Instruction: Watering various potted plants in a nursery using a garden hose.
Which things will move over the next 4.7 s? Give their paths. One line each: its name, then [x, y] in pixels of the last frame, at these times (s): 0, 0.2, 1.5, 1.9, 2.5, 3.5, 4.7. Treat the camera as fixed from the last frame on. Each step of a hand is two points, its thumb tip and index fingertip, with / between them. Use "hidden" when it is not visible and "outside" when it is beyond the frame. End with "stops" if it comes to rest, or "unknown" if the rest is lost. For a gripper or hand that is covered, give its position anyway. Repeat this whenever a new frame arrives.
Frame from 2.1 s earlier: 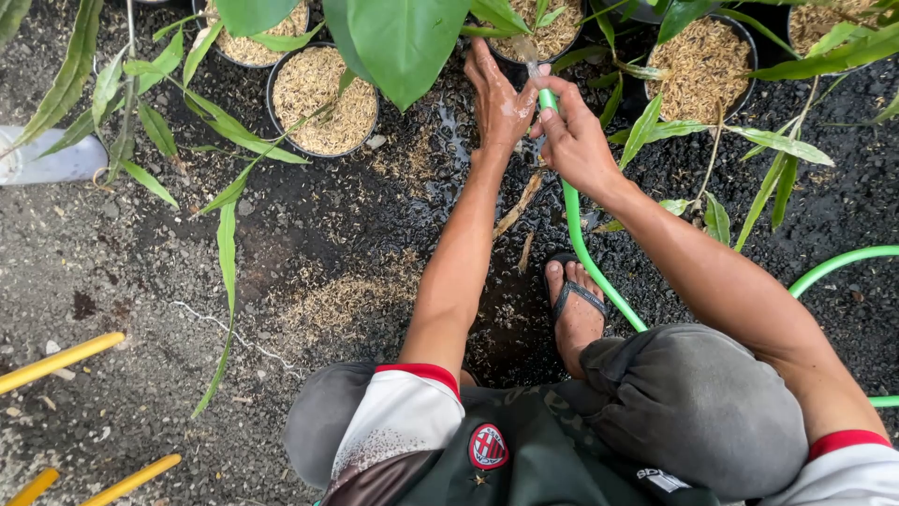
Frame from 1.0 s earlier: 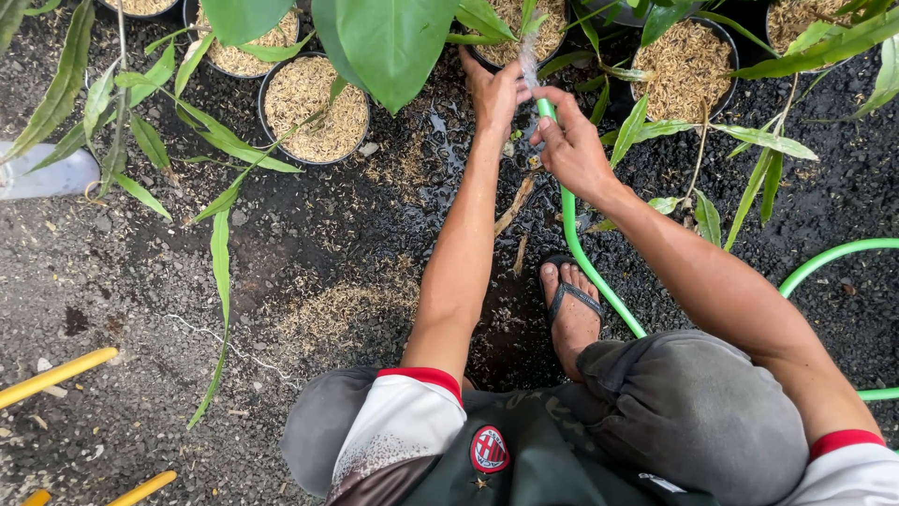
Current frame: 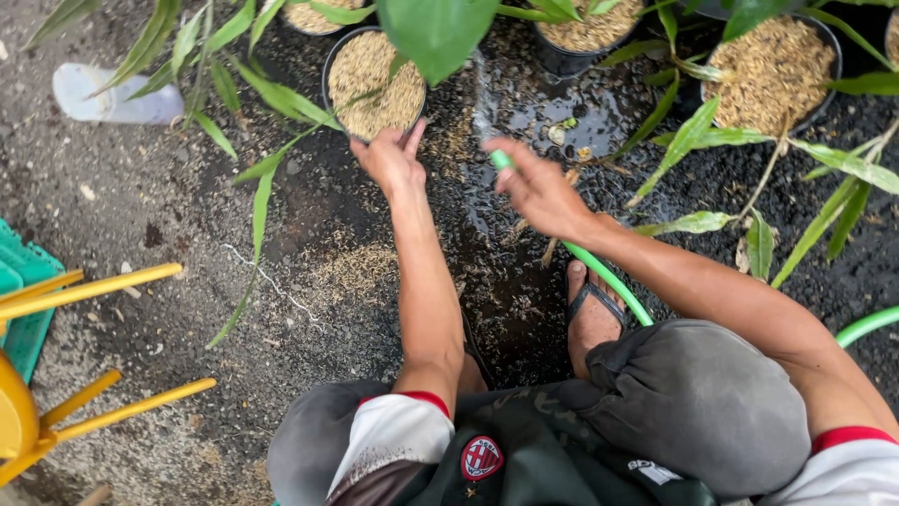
green garden hose: [597, 267] [616, 277] [680, 322] [688, 327] [644, 292] [552, 261] [536, 294]
black pot with long-leaved seedling: [375, 86] [434, 126] [451, 133] stops
black pot with leafy cane stem: [770, 73] [770, 73] [757, 92] [772, 94] [774, 95] [753, 99] [753, 99]
left hand: [399, 131]/[345, 134] [454, 169]/[395, 162] [701, 100]/[693, 102] [724, 137]/[723, 137] [727, 138]/[704, 130] [482, 174]/[458, 150] [421, 169]/[425, 185]
right hand: [506, 175]/[484, 146] [526, 180]/[501, 149] [524, 208]/[501, 184] [532, 216]/[505, 198] [531, 194]/[512, 170] [491, 192]/[473, 172] [468, 187]/[452, 178]

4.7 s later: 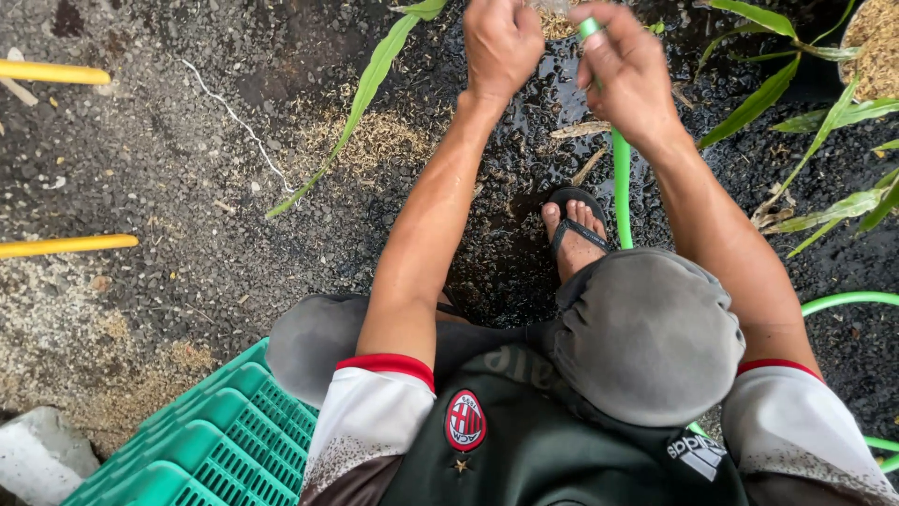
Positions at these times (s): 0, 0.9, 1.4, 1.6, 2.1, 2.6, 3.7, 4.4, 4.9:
green garden hose: [622, 190] [721, 110] [669, 120] [640, 124] [610, 164] [587, 166] [593, 180] [590, 175] [573, 172]
black pot with long-leaved seedling: [552, 17] [552, 17] [552, 17] [552, 17] [552, 17] outside outside stops
left hand: [516, 6]/[517, 29] outside outside outside [526, 48]/[494, 35] outside [515, 9]/outside [522, 16]/outside outside
right hand: [590, 36]/[573, 17] outside outside outside [580, 45]/[560, 26] [550, 53]/[537, 46] [559, 67]/[549, 57] [564, 62]/[555, 54] [548, 56]/[538, 46]

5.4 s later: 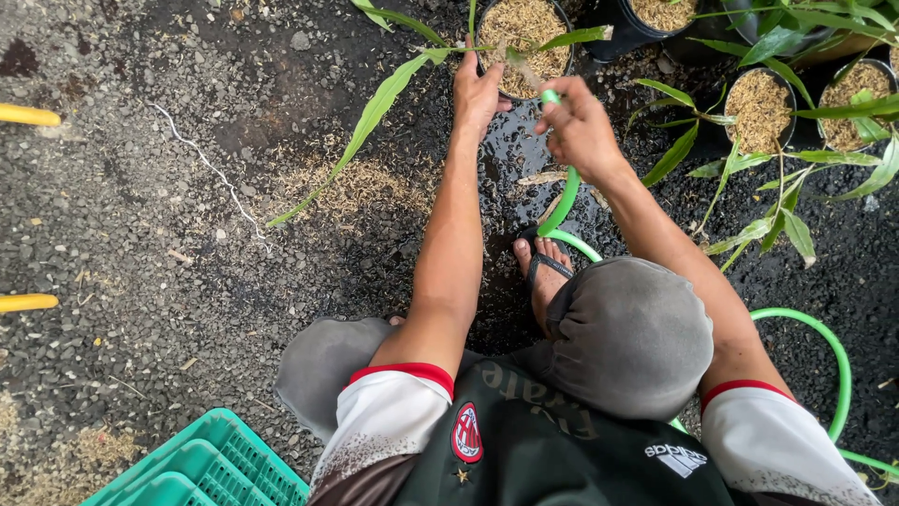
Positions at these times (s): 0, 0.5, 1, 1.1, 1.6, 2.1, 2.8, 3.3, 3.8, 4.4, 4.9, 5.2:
green garden hose: [567, 197] [574, 205] [582, 199] [581, 201] [585, 211] [585, 203] [582, 217] [580, 197] [570, 183] [573, 201] [583, 220] [586, 223]
black pot with long-leaved seedling: [523, 46] [526, 44] [522, 44] [524, 42] [509, 49] [502, 50] [485, 96] [496, 90] stops
left hand: [498, 64]/[465, 34] [513, 81]/[464, 29] [511, 83]/[462, 40] [527, 89]/[464, 52] [483, 92]/[454, 32] [484, 96]/[445, 40] [439, 114]/[442, 50] [460, 109]/[468, 64] [456, 100]/[488, 65] [481, 105]/[490, 52] [475, 170]/[474, 173] [500, 156]/[504, 137]
right hand: [548, 106]/[541, 96] [557, 112]/[547, 103] [575, 105]/[566, 97] [568, 108]/[561, 100] [571, 120]/[561, 112] [563, 117]/[553, 109] [544, 141]/[531, 136] [537, 124]/[522, 118] [518, 87]/[499, 74] [541, 125]/[520, 116] [558, 157]/[535, 148] [556, 165]/[533, 157]

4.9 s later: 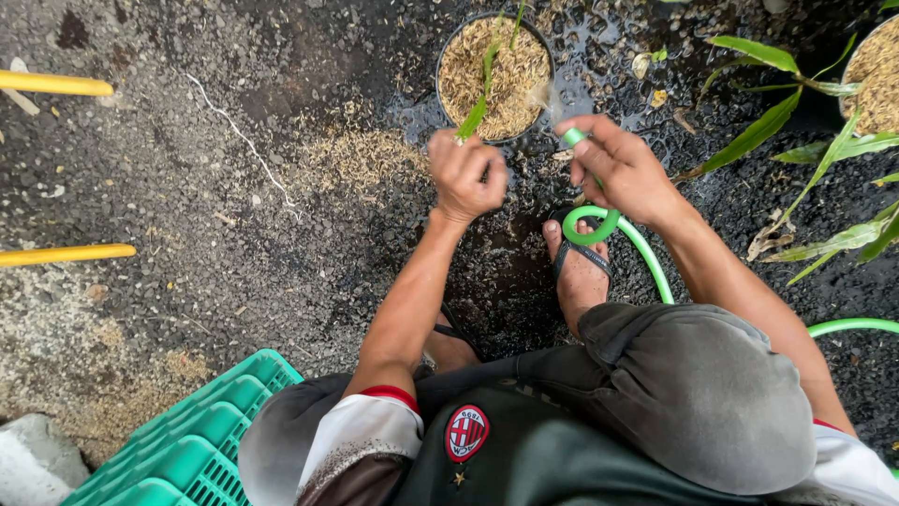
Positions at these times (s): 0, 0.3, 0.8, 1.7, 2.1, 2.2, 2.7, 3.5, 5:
green garden hose: [604, 228] [605, 233] [592, 229] [568, 213] [568, 215] [567, 212] [580, 215] [561, 209] [666, 231]
black pot with long-leaved seedling: [493, 77] [493, 77] [493, 77] [493, 77] [493, 77] [493, 77] [493, 61] [520, 47] [564, 54]
left hand: [496, 154]/[495, 156] [526, 138]/[531, 115] [498, 157]/[499, 156] [466, 97]/[462, 65] [459, 76]/[444, 56] [463, 68]/[433, 42] [453, 89]/[453, 79] [504, 100]/[477, 91] [494, 56]/[493, 28]
right hand: [580, 151]/[555, 138] [575, 163]/[551, 151] [561, 143]/[539, 132] [510, 146]/[483, 126] [524, 147]/[498, 125] [528, 140]/[502, 117] [553, 131]/[530, 105] [513, 115]/[499, 89] [712, 141]/[695, 121]

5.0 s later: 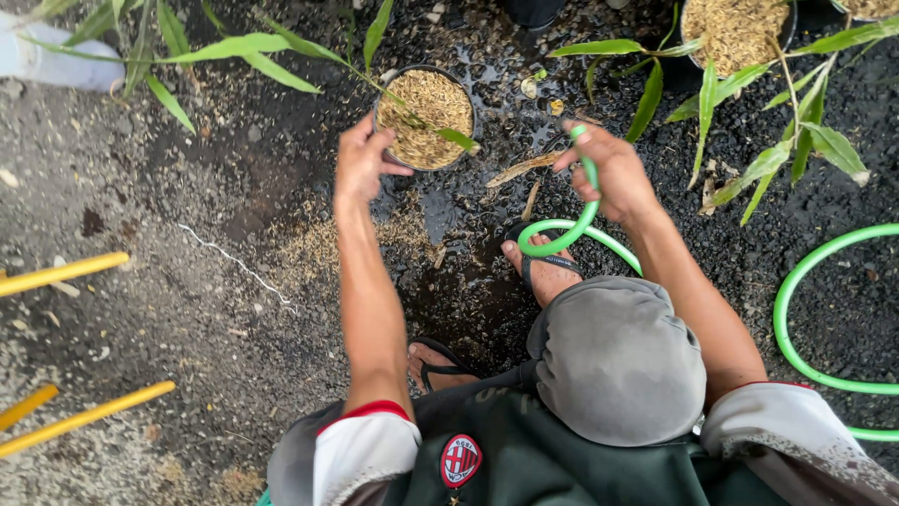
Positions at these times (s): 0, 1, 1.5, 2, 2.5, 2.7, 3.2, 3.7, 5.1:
green garden hose: [583, 221] [625, 164] [666, 188] [653, 191] [636, 172] [630, 158] [645, 145] [650, 177] [579, 83]
black pot with long-leaved seedling: [423, 118] [560, 54] [615, 43] [613, 42] [610, 39] [608, 32] stops
left hand: [389, 133]/[384, 112] [539, 103]/[501, 83] [602, 81]/[554, 69] [609, 77]/[557, 62] [609, 76]/[576, 78] [643, 111]/[633, 101] [649, 72]/[646, 56] [573, 115]/[578, 104] outside
right hand: [581, 136]/[566, 124] [658, 93]/[659, 67] [688, 109]/[689, 100] [671, 124]/[666, 107] [658, 100]/[670, 62] [666, 94]/[672, 71] [699, 72]/[710, 51] [691, 99]/[694, 101] outside

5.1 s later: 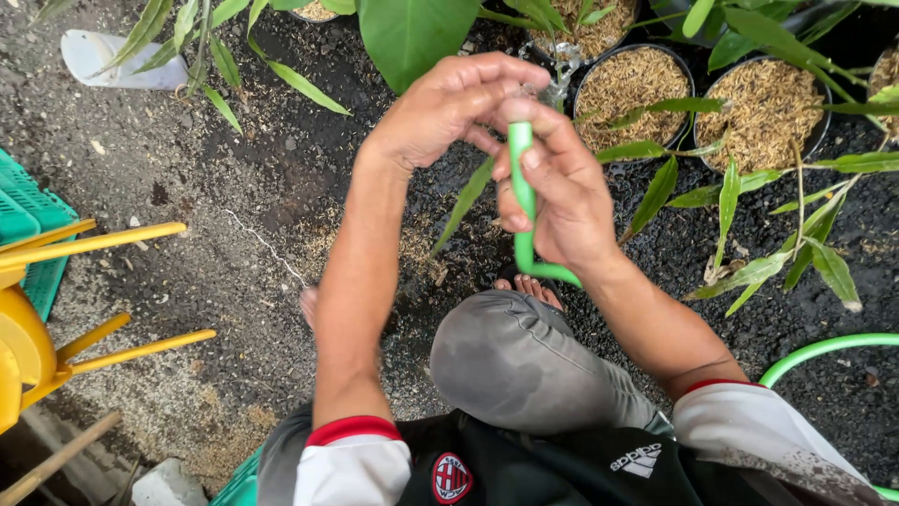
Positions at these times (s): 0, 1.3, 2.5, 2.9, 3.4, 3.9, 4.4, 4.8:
green garden hose: [525, 239] [388, 103] [446, 81] [400, 118] [331, 161] [371, 140] [382, 118] [415, 115]
black pot with small seedling: [316, 8] [316, 8] [316, 8] outside outside [240, 16] [224, 15] [224, 15]
left hand: [522, 101]/[549, 89] [435, 32]/[424, 28] [301, 49]/[303, 57] [312, 2]/outside [279, 54]/[271, 36] [238, 62]/[241, 55] outside outside
right hand: [525, 156]/[510, 106] outside outside outside [282, 55]/[275, 29] [363, 23]/outside outside outside

